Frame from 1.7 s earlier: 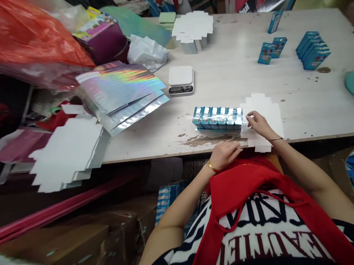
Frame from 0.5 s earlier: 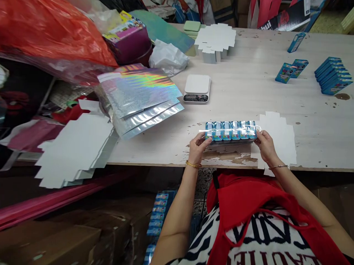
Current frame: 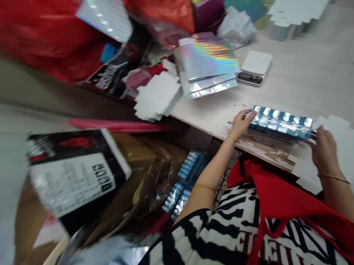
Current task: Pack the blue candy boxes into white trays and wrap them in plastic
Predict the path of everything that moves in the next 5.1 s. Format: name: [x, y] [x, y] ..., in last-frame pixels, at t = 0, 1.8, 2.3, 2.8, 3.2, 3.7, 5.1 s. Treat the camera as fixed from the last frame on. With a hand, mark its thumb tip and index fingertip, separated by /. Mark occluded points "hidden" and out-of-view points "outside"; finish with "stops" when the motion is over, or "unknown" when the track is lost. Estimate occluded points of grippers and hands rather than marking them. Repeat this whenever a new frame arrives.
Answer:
plastic-wrapped tray of blue candy boxes: [281, 124] [200, 163] hidden hidden hidden hidden hidden
white and teal folding cardboard tray: [332, 147] [332, 147] [332, 147] [322, 159] [327, 159] [321, 164] [338, 161]
left hand: [253, 114]/[251, 116] [205, 169]/[204, 169] [262, 173]/[266, 167] [293, 186]/[304, 179] [306, 179]/[302, 179] [289, 171]/[292, 172] [311, 196]/[304, 182]
right hand: [315, 125]/[311, 132] [202, 176]/[205, 176] [297, 178]/[291, 178] outside/[345, 212] [324, 192]/[319, 183] [330, 194]/[321, 188] [315, 190]/[310, 179]

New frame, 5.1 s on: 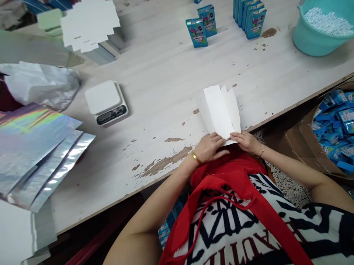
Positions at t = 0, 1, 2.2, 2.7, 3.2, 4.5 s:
white and teal folding cardboard tray: [221, 113] [216, 108] [216, 114] [215, 144] [217, 148] [215, 140]
left hand: [230, 151]/[224, 145] [227, 137]/[223, 138] [229, 142]/[229, 142] unknown
right hand: [235, 141]/[227, 138] [228, 137]/[228, 138] [233, 122]/[234, 107] [233, 132]/[221, 130] [228, 130]/[225, 132] [224, 122]/[221, 123]

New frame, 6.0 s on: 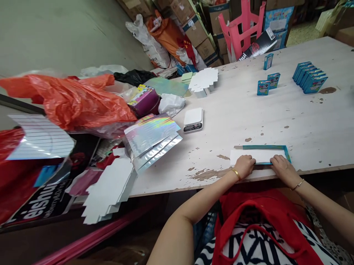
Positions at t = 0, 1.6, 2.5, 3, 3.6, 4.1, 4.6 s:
white and teal folding cardboard tray: [261, 155] [264, 160] [265, 162] [267, 159] stops
left hand: [254, 165]/[254, 165] [244, 159]/[255, 159] [255, 178]/[260, 179] [261, 177]/[263, 180] [258, 178]/[260, 179] [258, 177]/[259, 177] [258, 180]/[261, 172]
right hand: [273, 164]/[273, 165] [266, 183]/[262, 171] [269, 175]/[270, 175] [276, 176]/[272, 175] stops

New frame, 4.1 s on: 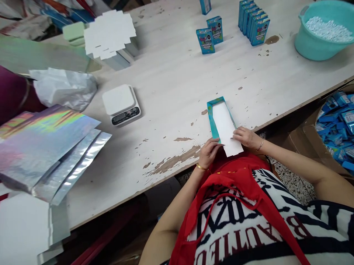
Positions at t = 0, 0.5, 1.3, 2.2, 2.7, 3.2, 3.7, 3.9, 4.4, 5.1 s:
white and teal folding cardboard tray: [223, 126] [223, 125] [221, 123] [220, 118] [220, 117] stops
left hand: [219, 146]/[221, 145] [221, 148]/[222, 140] [223, 143]/[222, 141] [223, 140]/[223, 135] [220, 138]/[205, 122] [220, 136]/[202, 125] [221, 133]/[209, 125] [216, 135]/[210, 128] [225, 137]/[216, 126] [226, 138]/[224, 140]
right hand: [235, 138]/[233, 139] [235, 138]/[233, 139] [233, 138]/[230, 138] [236, 139]/[229, 136] [234, 136]/[229, 128] [233, 134]/[228, 129] [228, 137]/[225, 134] [228, 136]/[225, 134] [227, 136]/[225, 137] [225, 137]/[227, 138]

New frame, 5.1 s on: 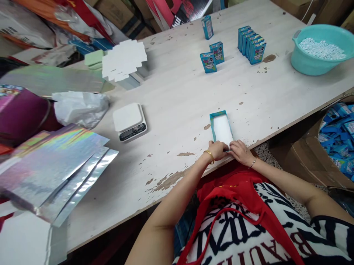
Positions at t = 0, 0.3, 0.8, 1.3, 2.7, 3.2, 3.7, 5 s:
white and teal folding cardboard tray: [222, 130] [221, 130] [223, 132] [262, 91] [255, 93] [253, 93] [245, 98] [216, 118]
bunch of three blue candy boxes: [255, 49] [255, 49] [255, 49] [255, 49] [259, 76] [258, 78] [258, 78] [209, 102]
bunch of three blue candy boxes: [244, 38] [244, 38] [244, 38] [244, 38] [244, 38] [245, 45] [226, 48] [216, 120]
left hand: [228, 152]/[226, 154] [227, 153]/[227, 155] [230, 153]/[232, 155] [241, 71]/[235, 54] [259, 80]/[270, 60] [255, 47]/[249, 18] [233, 56]/[227, 9] [222, 130]/[219, 106]
right hand: [228, 152]/[229, 152] [228, 153]/[230, 153] [232, 140]/[233, 126] [266, 98]/[265, 90] [263, 94]/[262, 87] [261, 95]/[262, 89] [253, 100]/[251, 93] [228, 124]/[225, 115]

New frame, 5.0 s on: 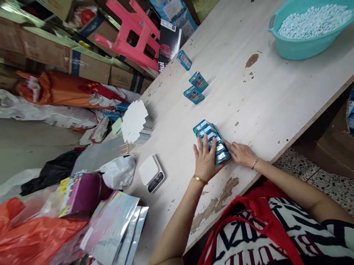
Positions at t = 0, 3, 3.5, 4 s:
white and teal folding cardboard tray: [217, 149] hidden hidden outside
bunch of three blue candy boxes: [206, 132] hidden hidden outside
bunch of three blue candy boxes: [218, 149] hidden hidden outside
left hand: [226, 161]/[215, 138] outside unknown

